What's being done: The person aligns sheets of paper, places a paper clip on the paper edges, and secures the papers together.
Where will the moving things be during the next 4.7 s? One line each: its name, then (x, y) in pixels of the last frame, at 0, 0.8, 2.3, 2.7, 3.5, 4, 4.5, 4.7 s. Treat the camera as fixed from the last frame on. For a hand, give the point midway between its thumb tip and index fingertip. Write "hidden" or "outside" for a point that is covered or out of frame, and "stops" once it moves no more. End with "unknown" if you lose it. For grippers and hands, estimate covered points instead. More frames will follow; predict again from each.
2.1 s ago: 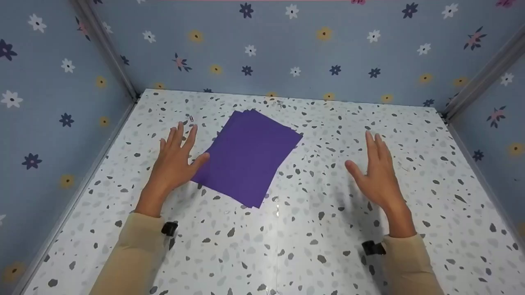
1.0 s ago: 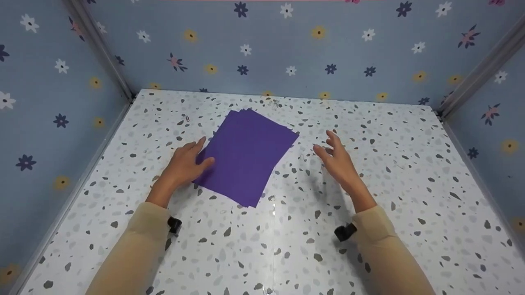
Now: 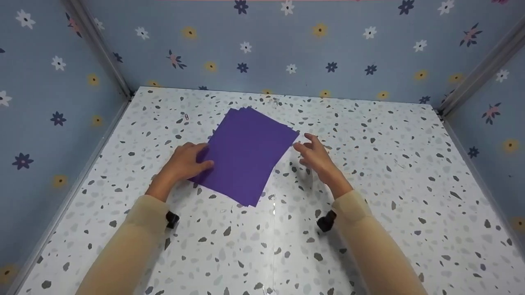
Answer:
stack of purple paper sheets: (244, 155) (244, 155) (245, 154) (246, 155) (249, 156) (252, 157) (256, 157) (258, 158)
left hand: (204, 149) (206, 153) (208, 156) (209, 157) (212, 159) (216, 161) (220, 163) (223, 165)
right hand: (294, 135) (283, 136) (278, 138) (273, 139) (268, 144) (271, 144) (275, 144) (278, 144)

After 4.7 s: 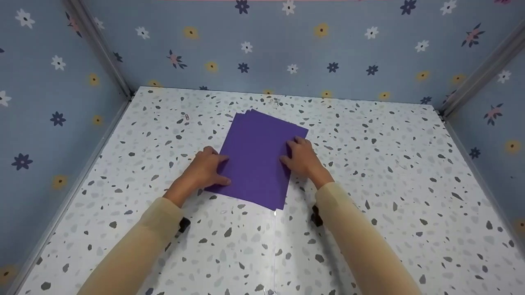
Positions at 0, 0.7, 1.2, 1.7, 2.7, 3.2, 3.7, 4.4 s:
stack of purple paper sheets: (259, 158) (270, 159) (278, 161) (283, 163) (287, 165) stops
left hand: (223, 165) (233, 169) (240, 172) (246, 176) (252, 181) (253, 180) (251, 162) (243, 147)
right hand: (279, 145) (289, 145) (296, 145) (301, 145) (304, 145) (304, 144) (321, 141) (337, 138)

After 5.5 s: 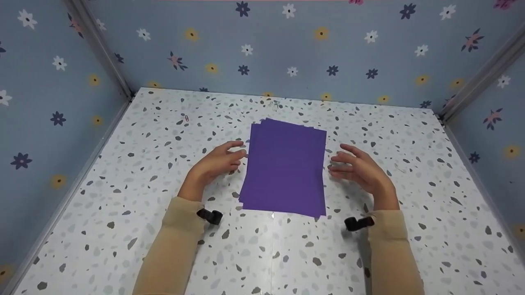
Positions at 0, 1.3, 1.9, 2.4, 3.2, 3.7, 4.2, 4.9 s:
right hand: (334, 145) (332, 147) (329, 148) (326, 148) (324, 148) stops

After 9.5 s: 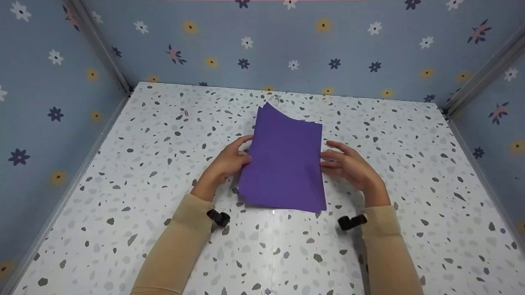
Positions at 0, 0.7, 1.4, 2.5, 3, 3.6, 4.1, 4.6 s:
stack of purple paper sheets: (285, 160) (284, 155) (283, 148) (285, 142) (288, 137) (293, 132) stops
left hand: (247, 143) (245, 139) (244, 135) (244, 129) (244, 125) (247, 123) stops
right hand: (321, 144) (321, 143) (320, 139) (321, 134) (326, 128) (330, 124) stops

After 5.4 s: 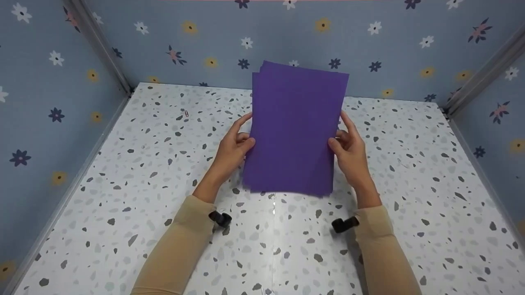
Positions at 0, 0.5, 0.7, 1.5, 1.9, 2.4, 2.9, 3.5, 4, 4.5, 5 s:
stack of purple paper sheets: (294, 130) (294, 128) (294, 127) (297, 122) (298, 120) (298, 118) (298, 116) stops

